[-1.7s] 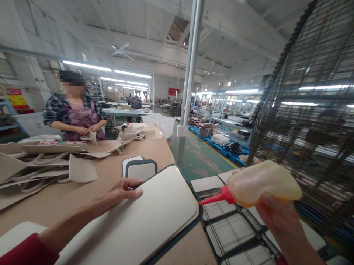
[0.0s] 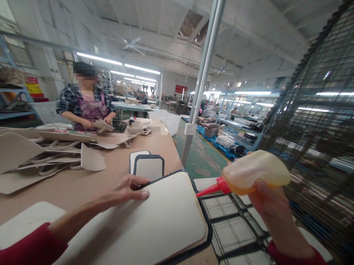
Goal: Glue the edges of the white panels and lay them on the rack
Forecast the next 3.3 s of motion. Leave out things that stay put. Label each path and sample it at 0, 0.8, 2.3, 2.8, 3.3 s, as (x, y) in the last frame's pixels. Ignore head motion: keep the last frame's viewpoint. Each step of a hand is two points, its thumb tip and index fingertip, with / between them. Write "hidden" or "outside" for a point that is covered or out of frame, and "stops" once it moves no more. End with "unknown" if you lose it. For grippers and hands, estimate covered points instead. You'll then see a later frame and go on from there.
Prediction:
glue squeeze bottle with red nozzle: (253, 173) (237, 187) (250, 236) outside hidden
white panel with dark border: (141, 227) (181, 217) (199, 213) (208, 227) (228, 254)
left hand: (151, 194)/(159, 191) (177, 186)/(173, 188) (197, 193)/(198, 184) (209, 202)/(209, 191) (234, 219)/(232, 204)
right hand: (253, 174)/(250, 154) (238, 189)/(243, 180) (257, 234)/(269, 222) outside unknown

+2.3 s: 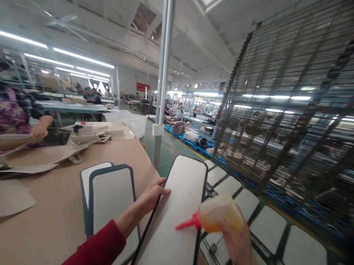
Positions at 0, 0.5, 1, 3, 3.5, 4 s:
glue squeeze bottle with red nozzle: (217, 214) (243, 250) hidden (278, 242) (273, 238) (267, 235)
white panel with dark border: (176, 213) (186, 224) (204, 239) hidden hidden (212, 227)
left hand: (171, 194)/(172, 185) (184, 199)/(182, 189) (205, 206)/(202, 193) unknown
right hand: (222, 211)/(228, 197) (247, 241)/(246, 226) unknown

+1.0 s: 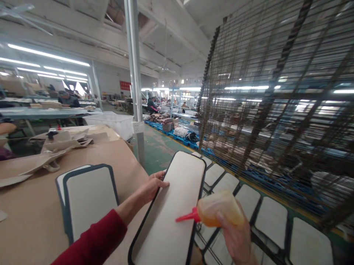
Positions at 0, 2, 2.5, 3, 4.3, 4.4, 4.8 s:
glue squeeze bottle with red nozzle: hidden (234, 205) (230, 202) (225, 201) (217, 200) (215, 208) (233, 201)
white panel with dark border: (170, 212) hidden hidden (181, 203) (171, 203) (169, 202) (178, 215)

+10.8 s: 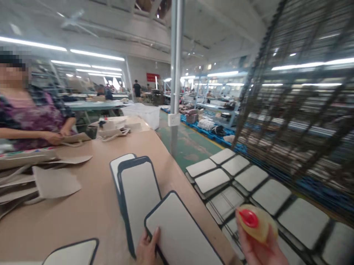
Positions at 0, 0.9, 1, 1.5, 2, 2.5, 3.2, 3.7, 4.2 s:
glue squeeze bottle with red nozzle: (257, 225) outside hidden outside outside outside outside outside outside
white panel with dark border: (183, 236) outside outside outside outside outside outside outside outside
left hand: (154, 225)/(149, 218) outside outside outside outside outside outside outside (277, 264)/(272, 253)

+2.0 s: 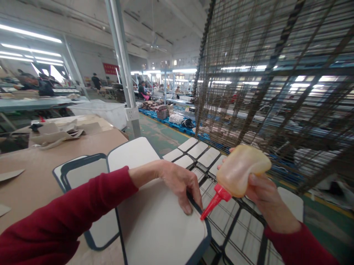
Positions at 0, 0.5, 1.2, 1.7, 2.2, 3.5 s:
glue squeeze bottle with red nozzle: (242, 170) (244, 172) (254, 177) (250, 177) (244, 181) (241, 191)
white panel with dark border: (157, 213) (154, 214) (144, 209) (138, 211) (134, 215) (137, 205)
left hand: (190, 228)/(202, 224) (189, 228)/(200, 223) (184, 202)/(193, 195) (179, 192)/(186, 189) (175, 188)/(181, 187) (167, 174)/(172, 175)
right hand: (248, 173)/(236, 153) (250, 174)/(240, 157) (253, 177)/(257, 160) (248, 178)/(256, 162) (244, 182)/(250, 164) (240, 192)/(242, 173)

